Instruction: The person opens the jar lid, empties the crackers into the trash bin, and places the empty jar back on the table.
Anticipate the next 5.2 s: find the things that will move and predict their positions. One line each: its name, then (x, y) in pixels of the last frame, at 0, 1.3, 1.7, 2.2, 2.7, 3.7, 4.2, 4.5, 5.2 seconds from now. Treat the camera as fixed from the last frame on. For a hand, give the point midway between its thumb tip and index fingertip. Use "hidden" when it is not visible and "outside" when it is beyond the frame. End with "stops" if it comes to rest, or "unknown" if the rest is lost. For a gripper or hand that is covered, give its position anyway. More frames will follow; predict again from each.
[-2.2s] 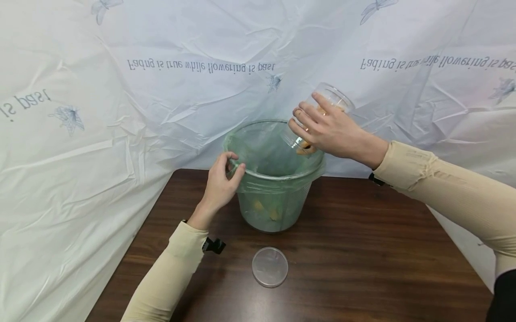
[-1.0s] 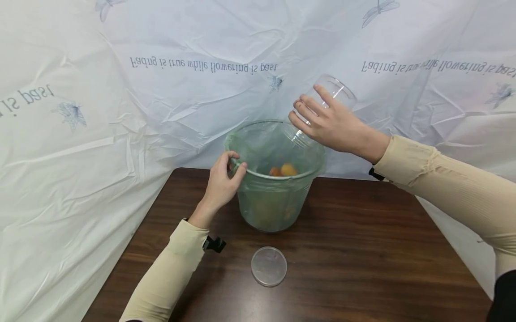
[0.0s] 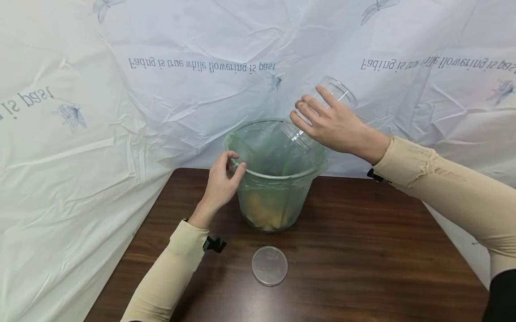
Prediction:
clear plastic jar: (323, 113) (330, 109) (331, 109) (334, 110) (339, 112) (346, 114) (350, 116) (352, 118) (357, 119)
right hand: (304, 112) (320, 109) (324, 111) (328, 114) (333, 115) (343, 115) (349, 116) (351, 120) (357, 120)

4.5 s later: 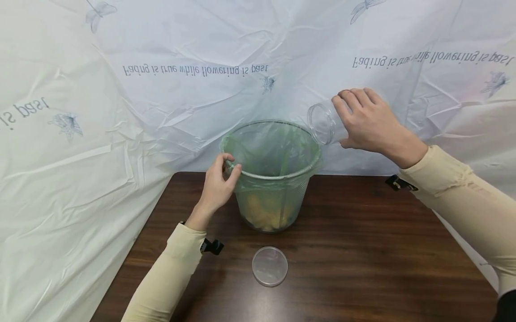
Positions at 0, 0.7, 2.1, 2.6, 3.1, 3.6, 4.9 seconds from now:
clear plastic jar: (343, 116) (348, 117) (354, 119) (358, 125) (361, 131) (364, 132) (365, 134)
right hand: (342, 118) (349, 118) (356, 120) (361, 125) (364, 132) (367, 134) (372, 136)

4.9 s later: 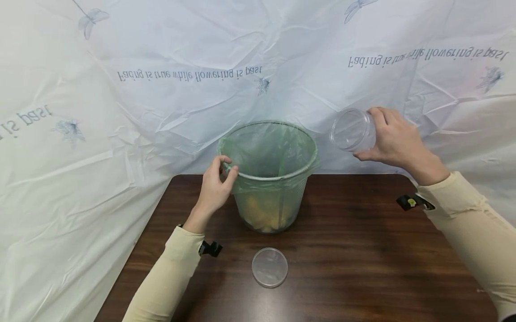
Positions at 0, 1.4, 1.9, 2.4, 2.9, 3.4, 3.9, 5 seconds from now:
clear plastic jar: (361, 133) (363, 141) (363, 142) (365, 145) (364, 150) (365, 152) (365, 155) (363, 161)
right hand: (368, 135) (371, 142) (370, 143) (371, 145) (370, 149) (371, 149) (372, 152) (368, 157)

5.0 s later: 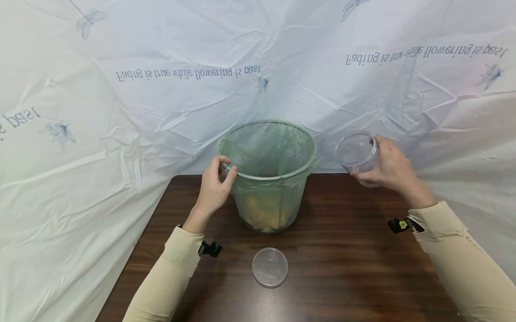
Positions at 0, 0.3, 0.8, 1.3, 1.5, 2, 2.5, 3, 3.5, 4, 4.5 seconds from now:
clear plastic jar: (363, 159) (361, 162) (361, 167) (360, 173) (359, 177) (358, 181) (358, 184) (358, 188) (357, 189) (357, 193) (357, 194)
right hand: (368, 156) (367, 158) (368, 165) (366, 173) (363, 175) (364, 181) (362, 182) (361, 184) (361, 186) (363, 190) (363, 193)

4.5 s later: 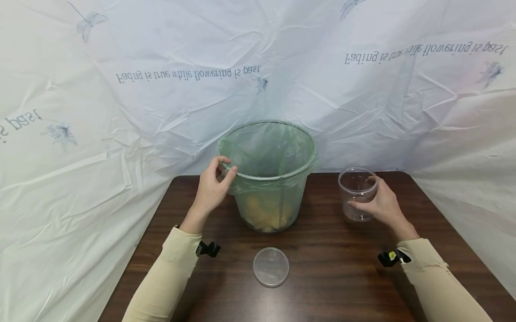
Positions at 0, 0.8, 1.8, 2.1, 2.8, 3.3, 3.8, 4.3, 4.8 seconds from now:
clear plastic jar: (358, 193) (357, 195) (357, 198) (358, 199) (358, 199) (361, 201) stops
right hand: (364, 192) (362, 193) (363, 197) (364, 198) (365, 198) (368, 199) stops

